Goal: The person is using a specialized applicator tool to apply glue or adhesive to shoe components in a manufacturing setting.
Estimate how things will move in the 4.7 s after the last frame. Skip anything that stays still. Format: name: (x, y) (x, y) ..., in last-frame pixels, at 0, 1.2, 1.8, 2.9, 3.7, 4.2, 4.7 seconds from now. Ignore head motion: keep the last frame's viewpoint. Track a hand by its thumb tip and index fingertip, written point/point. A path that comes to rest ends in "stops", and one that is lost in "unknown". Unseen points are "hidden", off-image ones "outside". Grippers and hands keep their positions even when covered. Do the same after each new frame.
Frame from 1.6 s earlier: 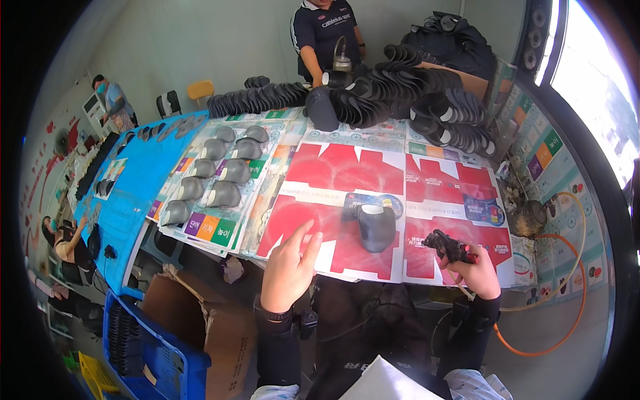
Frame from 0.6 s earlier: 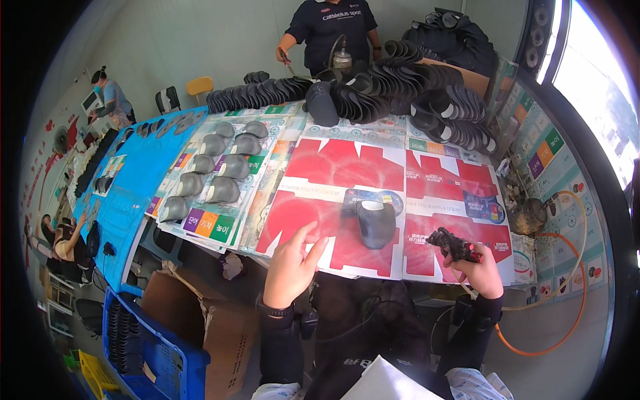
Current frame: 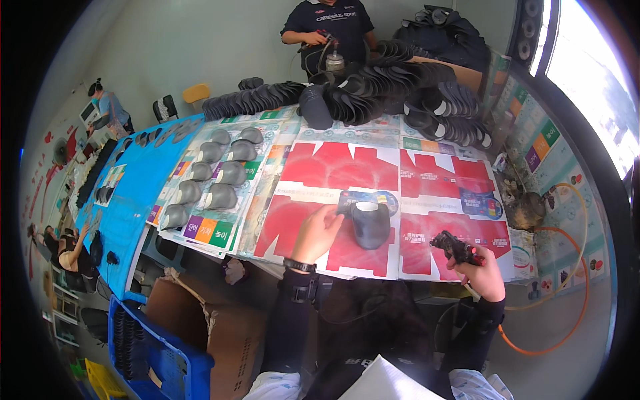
left hand: (342, 214)/(335, 205) (316, 240)/(317, 231) (314, 241)/(315, 235) (312, 239)/(311, 232) (346, 255)/(342, 265) (338, 246)/(334, 242) unknown
right hand: (458, 264)/(453, 249) (447, 259)/(447, 251) (447, 260)/(447, 252) (448, 262)/(448, 253) (450, 273)/(451, 262) (458, 272)/(454, 259) (452, 265)/(455, 255)

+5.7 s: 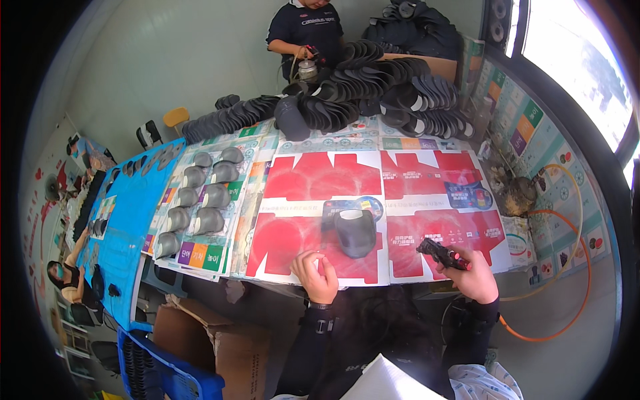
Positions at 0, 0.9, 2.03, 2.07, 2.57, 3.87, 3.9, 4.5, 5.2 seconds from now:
black spray gun with hoses: (441, 255) (439, 254) (438, 254) (438, 254) (435, 247) (366, 215) (369, 217) (371, 224) (446, 216)
right hand: (441, 263)/(442, 254) (445, 268)/(439, 256) (443, 268)/(437, 258) (443, 269)/(438, 258) (434, 257)/(435, 242) (384, 229)/(385, 230) (385, 232)/(386, 233) (389, 240)/(390, 240) (452, 230)/(451, 218)

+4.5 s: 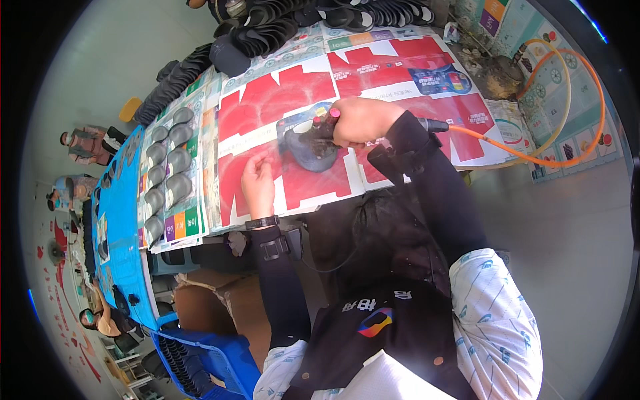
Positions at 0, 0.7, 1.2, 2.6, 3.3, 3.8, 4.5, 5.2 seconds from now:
black spray gun with hoses: (322, 130) (414, 104) (451, 97) hidden hidden hidden hidden hidden
black curved shoe piece with white patch: (313, 149) (314, 145) (319, 128) (191, 254) (190, 255) (191, 256) (187, 270) (178, 226)
left hand: (266, 157)/(267, 151) (293, 139)/(290, 145) (294, 130)/(291, 132) (196, 274)/(192, 261) (195, 276)/(193, 263) (198, 275)/(193, 263) (200, 287)/(194, 275) (182, 233)/(178, 232)
right hand: (348, 143)/(351, 142) (424, 117)/(420, 104) (457, 124)/(463, 107) (219, 50)/(209, 25) outside unknown

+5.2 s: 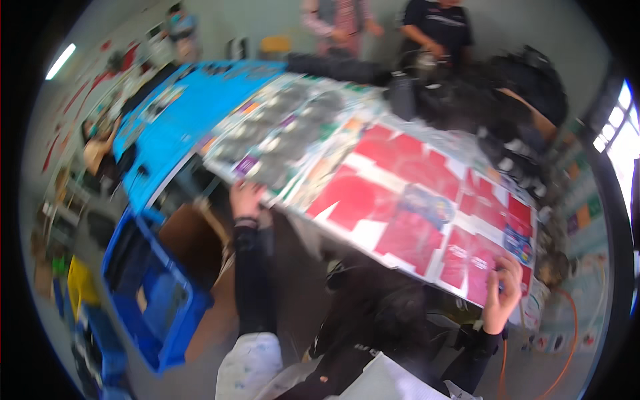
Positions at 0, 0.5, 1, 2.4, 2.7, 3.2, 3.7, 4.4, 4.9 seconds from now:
black curved shoe piece with white patch: (490, 147) (490, 147) (490, 147) (490, 147) (490, 147) (490, 147) (490, 147) (491, 150) (484, 169)
left hand: (252, 178)/(248, 173) (243, 179)/(237, 174) (336, 204)/(334, 196) (382, 200)/(379, 184) (441, 182)/(446, 164) (500, 216)/(478, 210) (507, 49)/(498, 98) (487, 135)/(487, 133) (479, 167)/(475, 168)
right hand: (493, 272)/(495, 279) (493, 283)/(495, 288) (491, 282)/(493, 285) (497, 285)/(499, 290) (500, 291)/(500, 295) (503, 305)/(504, 308) (506, 305)/(506, 308) (510, 312)/(511, 315) (492, 295)/(494, 291)

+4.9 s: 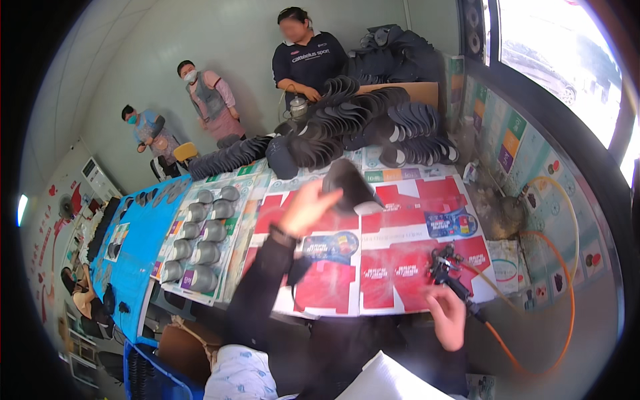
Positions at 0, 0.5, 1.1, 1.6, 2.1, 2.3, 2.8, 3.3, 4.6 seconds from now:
black spray gun with hoses: (445, 269) (445, 269) (445, 269) (445, 269) (445, 265) (442, 264) (443, 263) (444, 261) (469, 282)
black curved shoe piece with white patch: (351, 188) (356, 314) (356, 280) (364, 270) (320, 265) (328, 271) (328, 275) (354, 258) (394, 261)
left hand: (341, 192)/(342, 193) (340, 326)/(322, 296) (346, 292)/(343, 285) (353, 281)/(349, 275) (309, 265)/(313, 271) (317, 271)/(320, 277) (316, 277)/(318, 275) (342, 252)/(344, 251) (383, 254)/(377, 250)
right hand: (427, 298)/(427, 292) (364, 308)/(369, 292) (364, 286)/(370, 270) (371, 273)/(380, 256) (453, 279)/(462, 256) (445, 276)/(454, 259) (447, 282)/(451, 261) (452, 281)/(454, 256) (469, 290)/(473, 282)

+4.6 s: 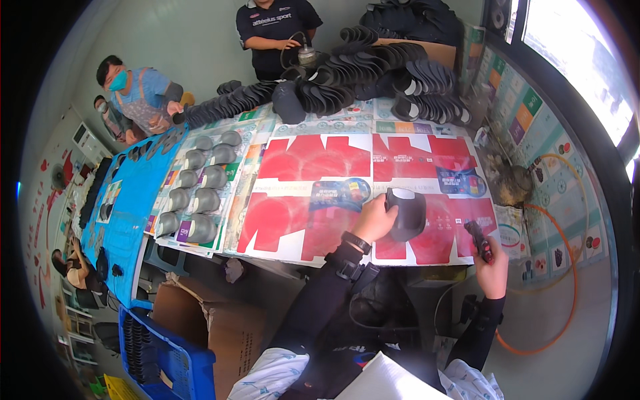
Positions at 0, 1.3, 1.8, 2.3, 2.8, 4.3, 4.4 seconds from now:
black spray gun with hoses: (479, 241) (470, 203) (446, 177) (442, 177) (454, 181) (454, 198) (453, 197)
black curved shoe piece with white patch: (405, 213) (417, 196) (415, 199) (418, 199) (424, 201) (420, 199) (419, 199)
left hand: (396, 204)/(389, 199) (411, 184)/(403, 178) (400, 175)/(402, 182) (405, 183)/(406, 186) (411, 183)/(409, 183) (408, 178)/(409, 178) (407, 178)/(408, 178)
right hand: (479, 249)/(483, 242) (472, 215)/(474, 205) (451, 186)/(453, 193) (449, 190)/(452, 189) (462, 194)/(457, 187) (462, 204)/(462, 201) (461, 205)/(460, 200)

